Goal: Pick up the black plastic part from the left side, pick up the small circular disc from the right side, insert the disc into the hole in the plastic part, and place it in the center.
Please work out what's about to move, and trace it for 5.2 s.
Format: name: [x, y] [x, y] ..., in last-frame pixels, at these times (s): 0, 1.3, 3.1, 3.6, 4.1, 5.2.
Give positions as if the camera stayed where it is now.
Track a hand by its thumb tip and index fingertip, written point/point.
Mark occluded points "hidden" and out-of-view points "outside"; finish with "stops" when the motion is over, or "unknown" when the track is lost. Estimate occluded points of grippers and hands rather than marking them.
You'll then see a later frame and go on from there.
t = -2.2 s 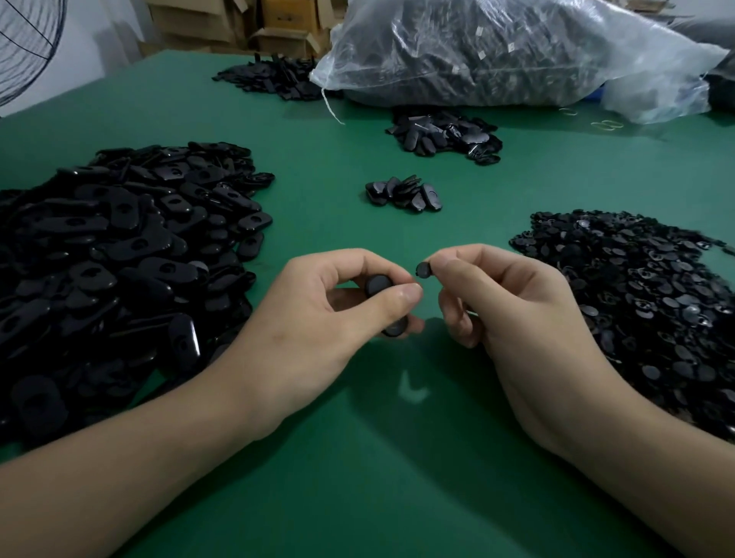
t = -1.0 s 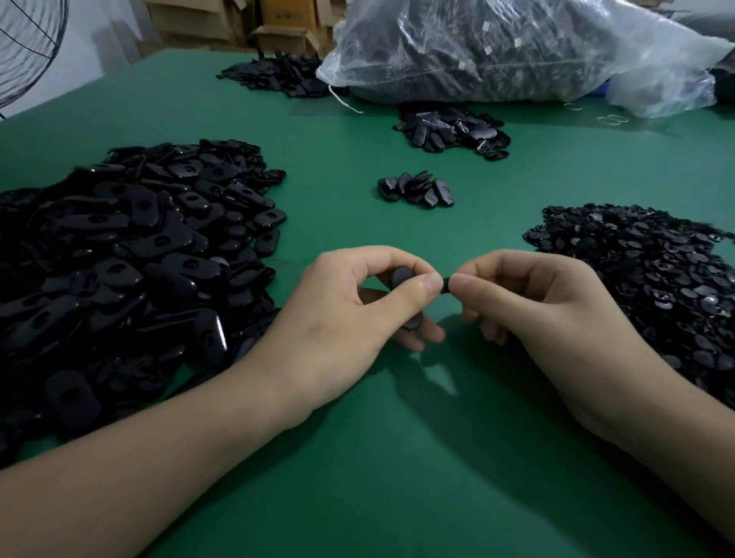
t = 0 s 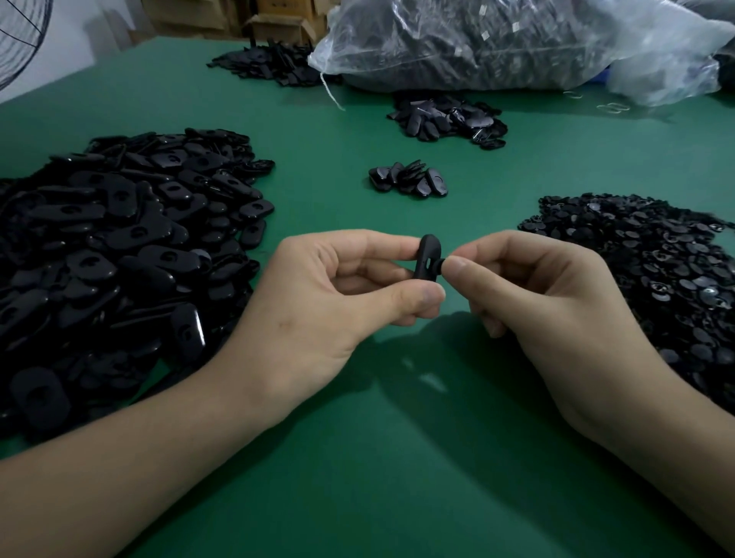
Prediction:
black oval plastic part: [427, 260] [438, 272] [461, 294] [431, 277] [435, 267] hidden
left hand: [441, 295]/[437, 254] [432, 298]/[449, 265] unknown
right hand: [453, 264]/[446, 275] [439, 285]/[452, 299] [463, 322]/[479, 294] [444, 290]/[454, 293] [458, 264]/[452, 273] [444, 286]/[446, 271]

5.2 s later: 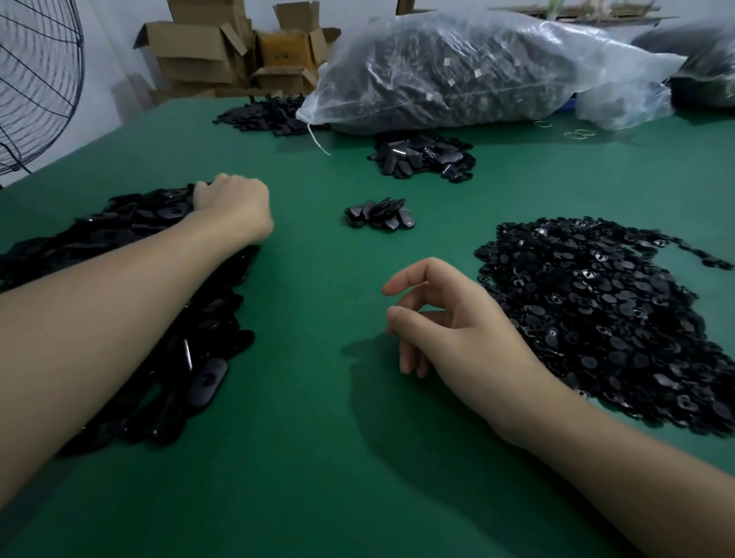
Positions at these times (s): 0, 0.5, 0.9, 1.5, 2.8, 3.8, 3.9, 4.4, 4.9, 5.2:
black oval plastic part: hidden hidden [350, 261] [384, 317] [365, 301] [372, 320] [375, 318] [375, 326] [375, 294] [380, 300]
small black round disc: hidden hidden hidden hidden [391, 234] [372, 301] [371, 302] [381, 313] [393, 300] [389, 302]
left hand: [251, 213]/[253, 208] [261, 212]/[260, 218] [350, 249]/[352, 250] [372, 329]/[387, 305] [356, 309]/[360, 279] [361, 310]/[372, 302] [360, 313]/[372, 303] [365, 317]/[376, 309] [370, 326]/[372, 299] [374, 332]/[377, 314]
right hand: [391, 310]/[389, 298] [392, 311]/[389, 300] [412, 270]/[400, 265] [491, 239]/[481, 240] [394, 250]/[403, 241] [389, 304]/[390, 295] [400, 299]/[395, 285] [389, 317]/[391, 323] [402, 300]/[400, 317] [397, 304]/[401, 316]

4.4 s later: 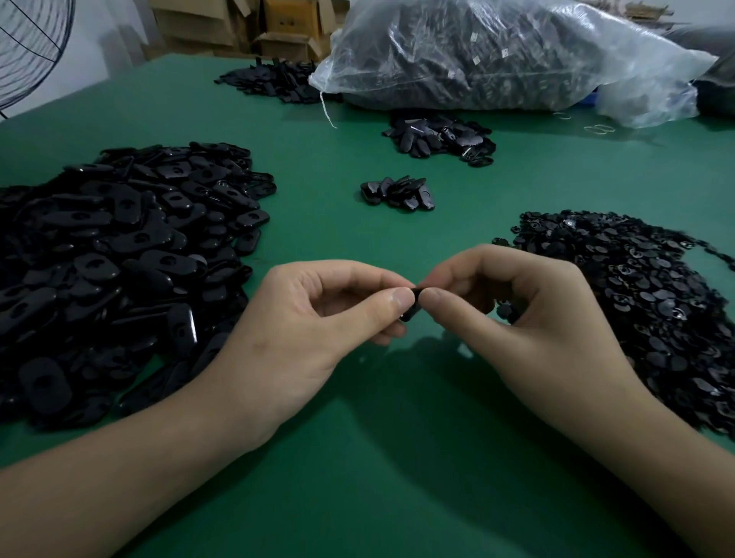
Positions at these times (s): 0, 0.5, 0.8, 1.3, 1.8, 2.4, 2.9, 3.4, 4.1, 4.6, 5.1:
black oval plastic part: [410, 308] [409, 273] [415, 280] [418, 285] [414, 291] [391, 273] [421, 276] [428, 284] [424, 290] [417, 281] [403, 212]
small black round disc: [417, 295] [427, 281] [425, 284] hidden hidden hidden hidden hidden hidden hidden hidden
left hand: [402, 297]/[411, 290] [401, 308]/[405, 279] [407, 314]/[409, 296] [408, 312]/[413, 293] [406, 321]/[416, 311] [385, 284]/[392, 288] [411, 296]/[415, 291] [406, 289]/[415, 282] [400, 287]/[406, 289] [410, 298]/[417, 271] [418, 238]/[416, 195]
right hand: [426, 299]/[427, 306] [438, 282]/[434, 300] [434, 286]/[436, 300] [432, 296]/[440, 303] [432, 297]/[440, 311] [422, 308]/[397, 284] [421, 305]/[420, 299] [435, 312]/[439, 302] [427, 320]/[447, 308] [431, 282]/[434, 306] [439, 271]/[434, 255]

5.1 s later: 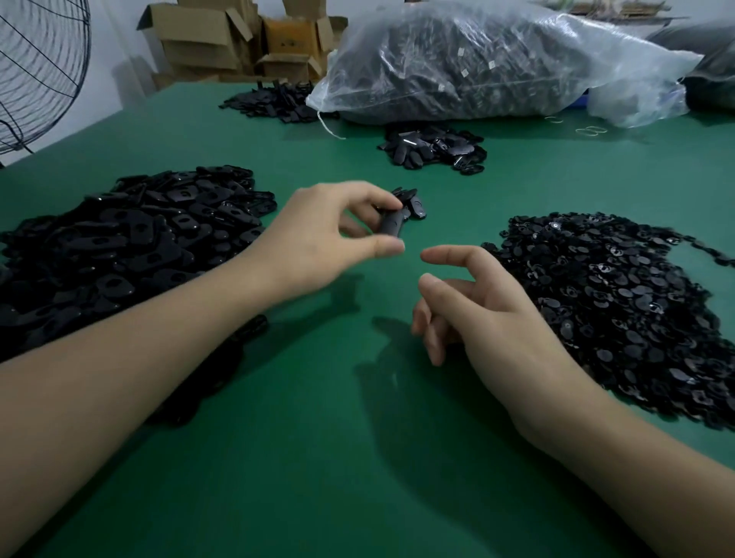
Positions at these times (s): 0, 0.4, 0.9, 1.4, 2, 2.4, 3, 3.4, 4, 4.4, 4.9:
black oval plastic part: [390, 223] [391, 192] hidden hidden hidden hidden hidden hidden hidden hidden hidden
black oval plastic part: hidden hidden hidden hidden [345, 221] [393, 314] [386, 295] [400, 317] stops
left hand: [405, 247]/[403, 207] [402, 192]/[394, 171] [276, 195]/[263, 189] [270, 206]/[274, 204] [339, 205]/[359, 218] [371, 331]/[400, 299] [369, 310]/[379, 286] [380, 318]/[392, 304] [381, 323]/[389, 293] stops
right hand: [423, 277]/[419, 262] [429, 275]/[426, 264] [422, 280]/[417, 270] [421, 281]/[415, 276] [468, 239]/[448, 241] [499, 240]/[500, 244] [498, 241]/[488, 242] [480, 249]/[485, 247] [484, 239]/[484, 240] [468, 254]/[468, 254] [468, 249]/[462, 251]

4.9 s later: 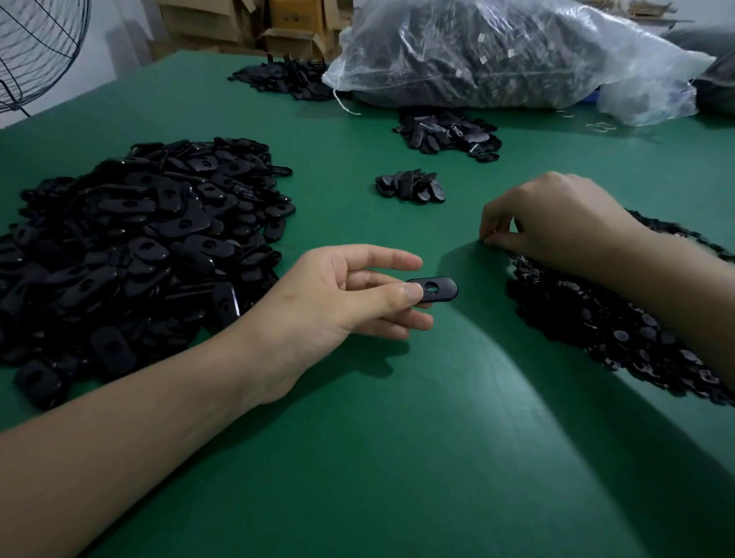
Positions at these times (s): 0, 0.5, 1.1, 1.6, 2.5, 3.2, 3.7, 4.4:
black oval plastic part: [432, 289] [431, 288] [407, 259] [415, 263] [424, 278] [425, 285] [421, 294] [417, 292]
small black round disc: hidden hidden [448, 255] [442, 268] [429, 283] hidden hidden hidden
left hand: [416, 292]/[420, 266] [415, 291]/[419, 266] [408, 275]/[408, 245] [413, 282]/[410, 255] [421, 297]/[421, 286] [426, 302]/[425, 291] [424, 312]/[424, 299] [414, 304]/[425, 297]
right hand: [489, 233]/[483, 235] [492, 226]/[488, 231] [464, 273]/[439, 249] [457, 278]/[444, 264] [428, 290]/[447, 283] [434, 297]/[449, 286] [432, 306]/[436, 286] [429, 313]/[433, 289]

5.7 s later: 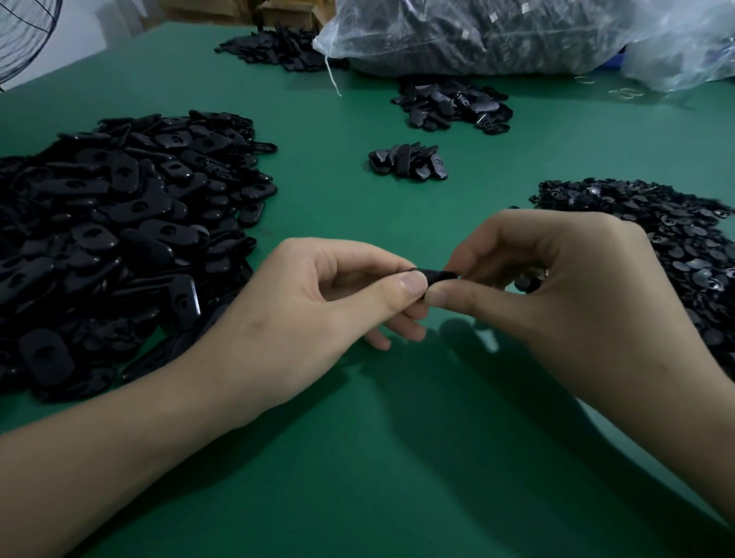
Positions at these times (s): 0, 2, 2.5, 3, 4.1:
black oval plastic part: [432, 277] [433, 271] [423, 273] [413, 261] [413, 145]
right hand: [422, 296]/[450, 286] [442, 307]/[431, 265] [434, 311]/[436, 273] [428, 269]/[426, 273] [466, 242]/[465, 254]

